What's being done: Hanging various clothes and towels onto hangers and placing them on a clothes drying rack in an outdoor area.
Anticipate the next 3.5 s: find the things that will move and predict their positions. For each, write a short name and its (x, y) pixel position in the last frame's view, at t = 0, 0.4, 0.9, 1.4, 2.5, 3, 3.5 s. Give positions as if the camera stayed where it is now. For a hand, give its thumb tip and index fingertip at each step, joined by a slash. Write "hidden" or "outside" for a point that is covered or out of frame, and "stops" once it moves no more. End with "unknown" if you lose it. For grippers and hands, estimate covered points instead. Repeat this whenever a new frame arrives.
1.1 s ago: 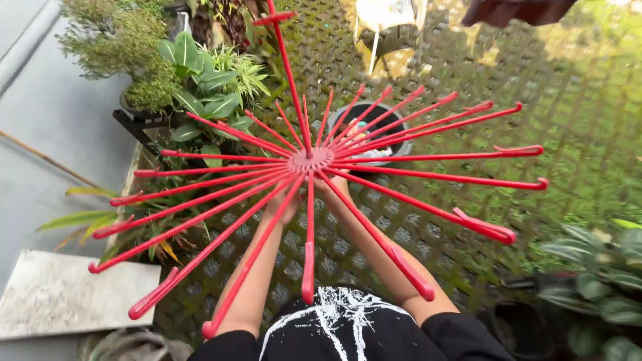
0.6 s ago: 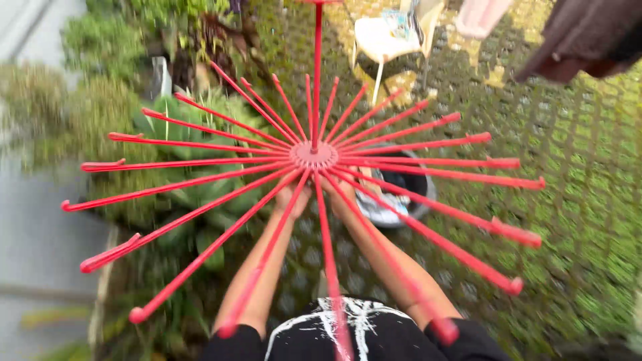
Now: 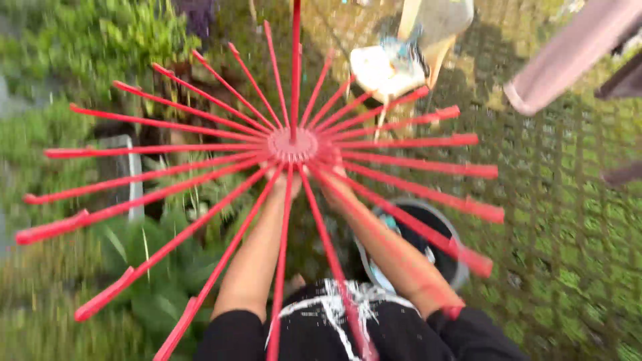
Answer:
red round multi-arm clothes hanger: (293, 144) (309, 74) outside outside outside outside outside
left hand: (261, 147)/(289, 133) (287, 81)/(305, 77) outside outside outside outside outside
right hand: (307, 168)/(315, 147) (309, 83)/(323, 67) outside outside outside outside outside

